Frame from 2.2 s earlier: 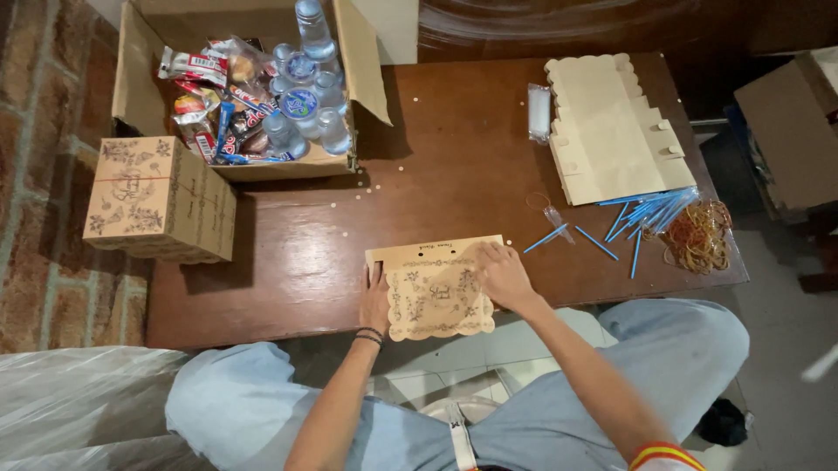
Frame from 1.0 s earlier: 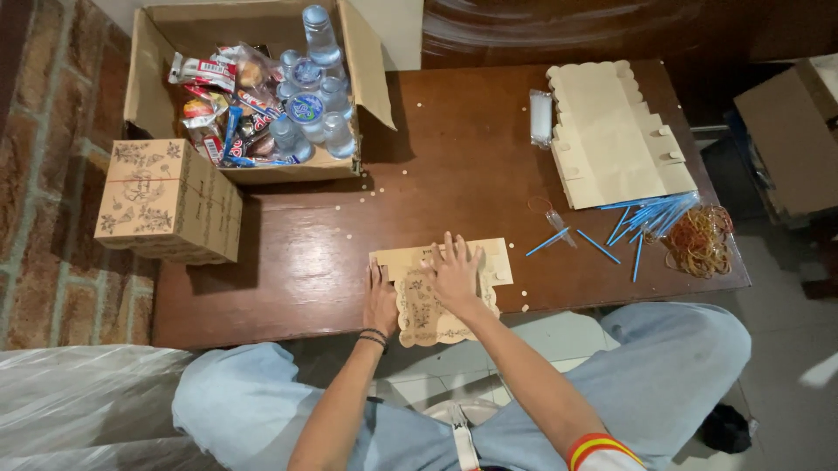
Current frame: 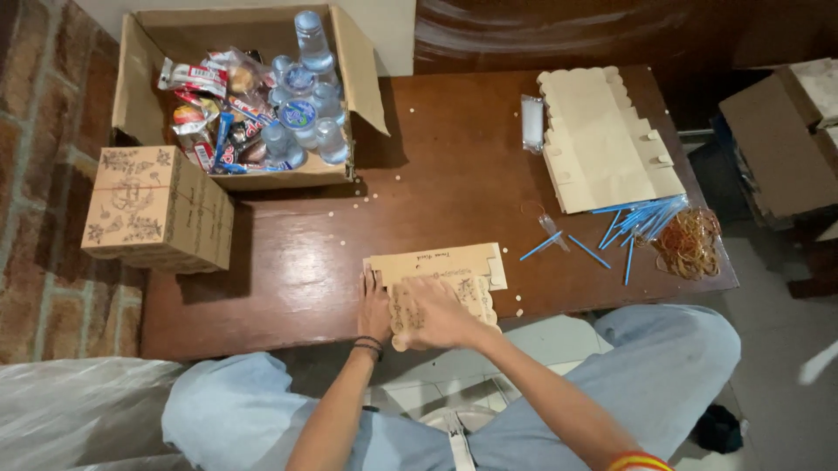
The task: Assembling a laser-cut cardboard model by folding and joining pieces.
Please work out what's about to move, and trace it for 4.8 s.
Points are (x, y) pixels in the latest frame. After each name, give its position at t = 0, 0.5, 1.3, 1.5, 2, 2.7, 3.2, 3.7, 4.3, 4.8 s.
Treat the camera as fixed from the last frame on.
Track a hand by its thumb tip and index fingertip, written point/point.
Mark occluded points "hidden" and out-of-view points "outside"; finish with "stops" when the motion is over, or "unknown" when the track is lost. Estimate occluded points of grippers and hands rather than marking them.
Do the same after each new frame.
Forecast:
scalloped kraft cardboard box blank: (436, 294) (437, 297) (435, 264) stops
right hand: (395, 346)/(395, 288) (450, 351)/(431, 312) (450, 226)/(434, 223) (446, 233)/(434, 230) (439, 270)/(426, 253) (439, 263)/(447, 233) (461, 247)/(474, 217) (416, 245)/(424, 221) (385, 248)/(394, 227) (388, 253)/(394, 231)

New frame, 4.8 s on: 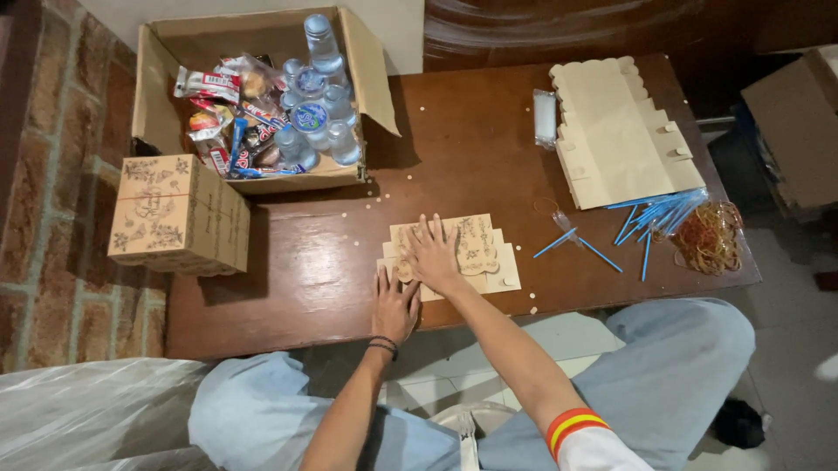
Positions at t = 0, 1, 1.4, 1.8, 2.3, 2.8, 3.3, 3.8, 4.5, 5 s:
scalloped kraft cardboard box blank: (446, 258) (445, 248) (445, 242) (445, 246) (446, 243) (450, 247) (452, 244) (449, 243) (444, 243) (433, 236)
left hand: (417, 295)/(420, 280) (416, 292)/(417, 275) (418, 293)/(418, 273) (429, 316)/(413, 270) (425, 331)/(420, 277) (419, 303)/(425, 295) (442, 306)/(422, 311) (436, 292)/(420, 294) (449, 291)/(443, 267) (443, 295)/(449, 291)
right hand: (401, 254)/(406, 232) (474, 191)/(471, 159) (481, 281)/(475, 256) (500, 319)/(498, 290) (490, 291)/(482, 262) (476, 291)/(486, 288) (483, 298)/(491, 295) (487, 287)/(484, 275) (490, 284)/(486, 259) (493, 263)/(509, 234)

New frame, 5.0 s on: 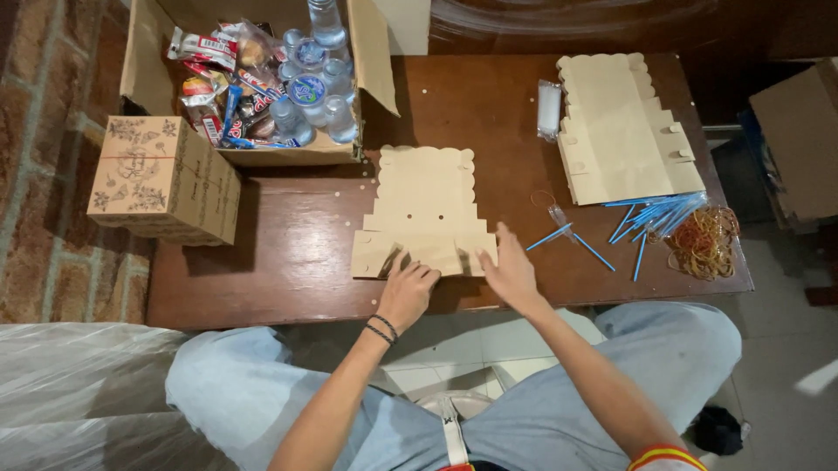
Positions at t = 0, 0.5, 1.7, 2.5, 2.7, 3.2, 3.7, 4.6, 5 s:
scalloped kraft cardboard box blank: (424, 220) (420, 223) (409, 231) stops
left hand: (430, 281)/(436, 278) (436, 284)/(439, 280) (448, 286)/(447, 285) (446, 282)/(445, 278) (445, 284)/(446, 277) (447, 284)/(447, 278) (453, 293)/(453, 276) (455, 300)/(457, 276) (457, 307)/(456, 285)
right hand: (483, 252)/(502, 223) (480, 258)/(477, 259) (455, 281)/(457, 290) (455, 279)/(457, 285) (454, 278)/(456, 285) (454, 284)/(451, 291) (460, 280)/(455, 284) (459, 276)/(454, 279) (459, 274)/(462, 282)

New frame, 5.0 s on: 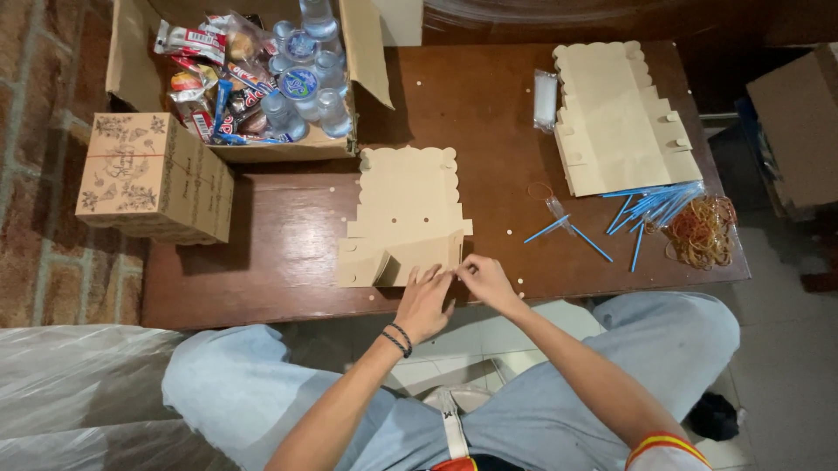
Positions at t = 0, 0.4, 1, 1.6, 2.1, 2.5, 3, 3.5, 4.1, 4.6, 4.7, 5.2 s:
scalloped kraft cardboard box blank: (409, 224) (408, 223) (438, 211) (442, 213) (455, 215) (461, 213) (460, 208) (459, 214) stops
left hand: (454, 300)/(453, 278) (443, 299)/(449, 275) (426, 274)/(417, 249) (436, 281)/(415, 254) (458, 287)/(450, 255) (460, 279)/(438, 251) (426, 266)/(431, 264) (435, 271)/(437, 273) (434, 270)/(436, 275) (436, 271)/(437, 276) (438, 271)/(440, 277) (431, 269)/(434, 270)
right hand: (456, 267)/(459, 275) (456, 271)/(467, 281) (485, 259)/(494, 268) (445, 286)/(437, 266) (456, 283)/(455, 283) (456, 274)/(455, 271) (451, 263)/(451, 259) (442, 275)/(442, 271) stops

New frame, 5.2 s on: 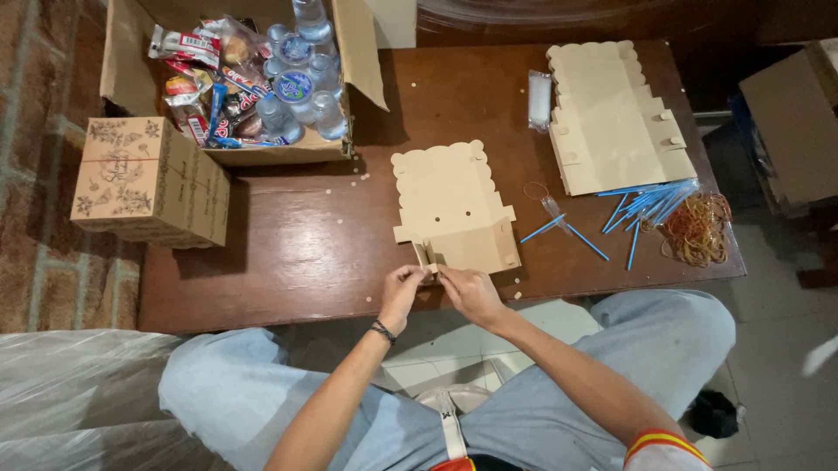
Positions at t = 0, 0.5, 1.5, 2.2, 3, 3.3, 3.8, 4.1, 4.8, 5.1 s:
scalloped kraft cardboard box blank: (453, 220) (453, 220) (454, 218) (456, 217) (444, 222) (438, 228) (434, 227) (433, 231) (440, 234) (441, 234)
left hand: (429, 270)/(432, 271) (433, 270)/(433, 269) (426, 273)/(430, 266) (426, 271)/(431, 264) (422, 270)/(416, 280) (413, 273)/(401, 282) (408, 261)/(373, 233) (401, 265)/(374, 229) (419, 245)/(415, 240) (432, 222)/(411, 206)
right hand: (441, 280)/(436, 268) (441, 281)/(436, 270) (440, 284)/(434, 273) (441, 287)/(431, 271) (434, 303)/(424, 285) (460, 265)/(467, 226) (472, 256)/(508, 225) (481, 257)/(501, 220) (473, 271)/(463, 240) (475, 270)/(462, 242)

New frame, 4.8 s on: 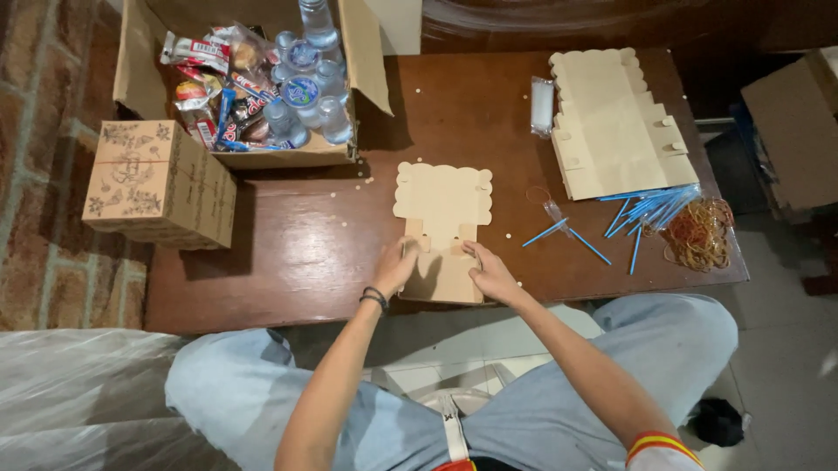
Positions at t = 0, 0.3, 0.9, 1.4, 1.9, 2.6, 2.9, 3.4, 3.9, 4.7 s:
left hand: (420, 247)/(416, 242) (433, 225)/(412, 209) (397, 202)/(398, 208) (400, 207)/(399, 207) (412, 225)/(394, 218) (467, 253)/(452, 253) (469, 255)/(461, 262) (467, 258)/(469, 260) stops
right hand: (473, 273)/(463, 242) (476, 272)/(462, 244) (477, 269)/(464, 240) (486, 266)/(491, 228) (487, 264)/(486, 234) (475, 263)/(478, 228) (474, 266)/(474, 234) (475, 262)/(475, 234) (477, 255)/(482, 267) (482, 252)/(477, 263)

